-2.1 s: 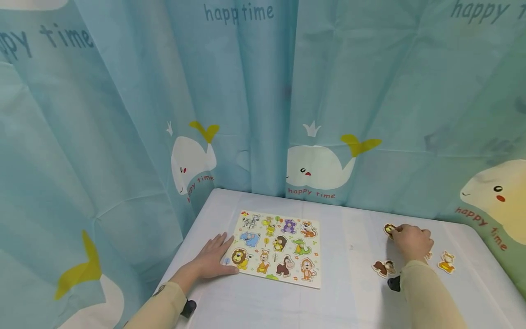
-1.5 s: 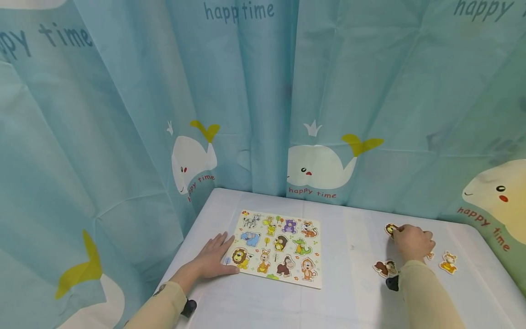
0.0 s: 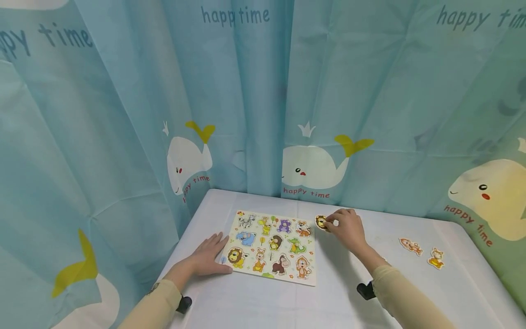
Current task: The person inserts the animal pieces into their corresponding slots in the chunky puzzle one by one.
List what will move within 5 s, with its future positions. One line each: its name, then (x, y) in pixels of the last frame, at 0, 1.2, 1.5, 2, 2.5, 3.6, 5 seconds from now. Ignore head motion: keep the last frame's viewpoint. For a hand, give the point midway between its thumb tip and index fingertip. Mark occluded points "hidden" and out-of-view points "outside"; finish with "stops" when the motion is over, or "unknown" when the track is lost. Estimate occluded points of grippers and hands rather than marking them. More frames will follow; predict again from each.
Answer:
lion puzzle piece: (322, 222) (271, 238) (261, 242) (245, 250) (236, 255) stops
right hand: (326, 225) (274, 239) (264, 243) (249, 251) (239, 255) stops

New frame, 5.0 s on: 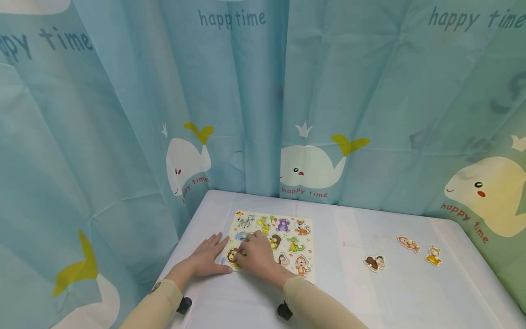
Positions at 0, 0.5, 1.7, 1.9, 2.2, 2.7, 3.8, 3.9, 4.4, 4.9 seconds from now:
right hand: (238, 255) (259, 236) (328, 220) (340, 221) (355, 220) (382, 225) (440, 241) (443, 243) (443, 255) (442, 260)

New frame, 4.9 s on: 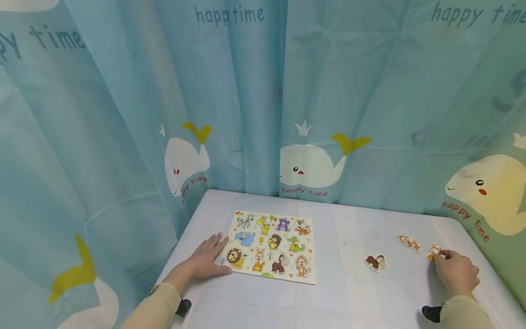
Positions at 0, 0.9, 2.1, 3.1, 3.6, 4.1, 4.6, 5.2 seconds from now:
yellow kangaroo puzzle piece: (433, 254) (432, 253) (428, 243) (367, 227) (333, 228) (304, 236) (281, 245) (265, 256)
right hand: (443, 259) (442, 259) (435, 244) (369, 228) (336, 228) (306, 236) (282, 246) (266, 255)

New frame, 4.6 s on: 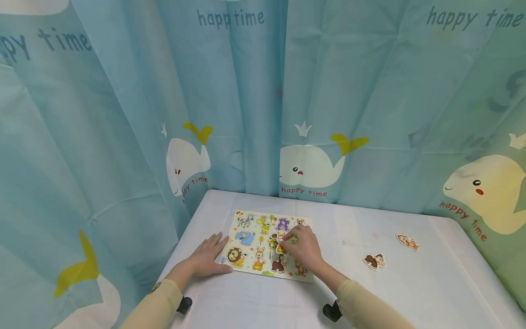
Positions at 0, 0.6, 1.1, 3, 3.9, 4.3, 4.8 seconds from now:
yellow kangaroo puzzle piece: (281, 243) (265, 254) (259, 260) stops
right hand: (282, 244) (265, 254) (260, 259) (258, 261) (274, 242) (293, 234) (317, 230)

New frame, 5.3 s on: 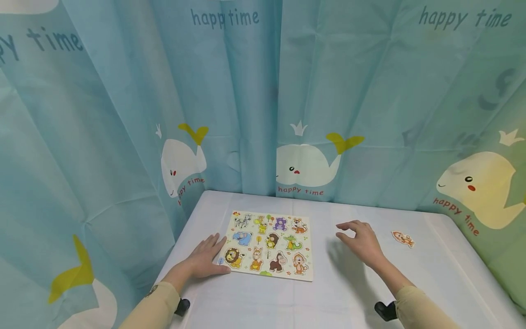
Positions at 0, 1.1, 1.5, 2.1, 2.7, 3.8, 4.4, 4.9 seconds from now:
brown gorilla puzzle piece: (371, 259) (371, 259) (371, 259) (370, 259) (370, 259) (370, 258) (366, 251) (338, 248)
right hand: (338, 231) (373, 247) (373, 252) (376, 259) (376, 260) (375, 261) (371, 254) (344, 248)

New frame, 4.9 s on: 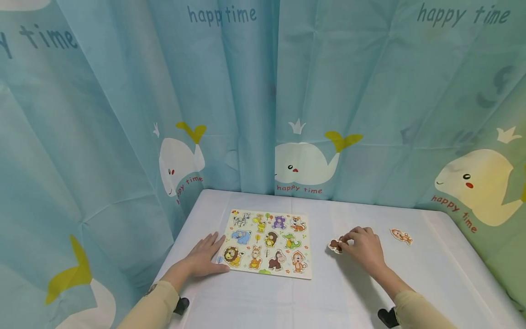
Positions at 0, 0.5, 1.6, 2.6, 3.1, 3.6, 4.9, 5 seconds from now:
brown gorilla puzzle piece: (337, 246) (309, 249) (280, 259) (277, 262) stops
right hand: (343, 246) (313, 248) (280, 258) (278, 262) (278, 262) (305, 243) (408, 238) (408, 238)

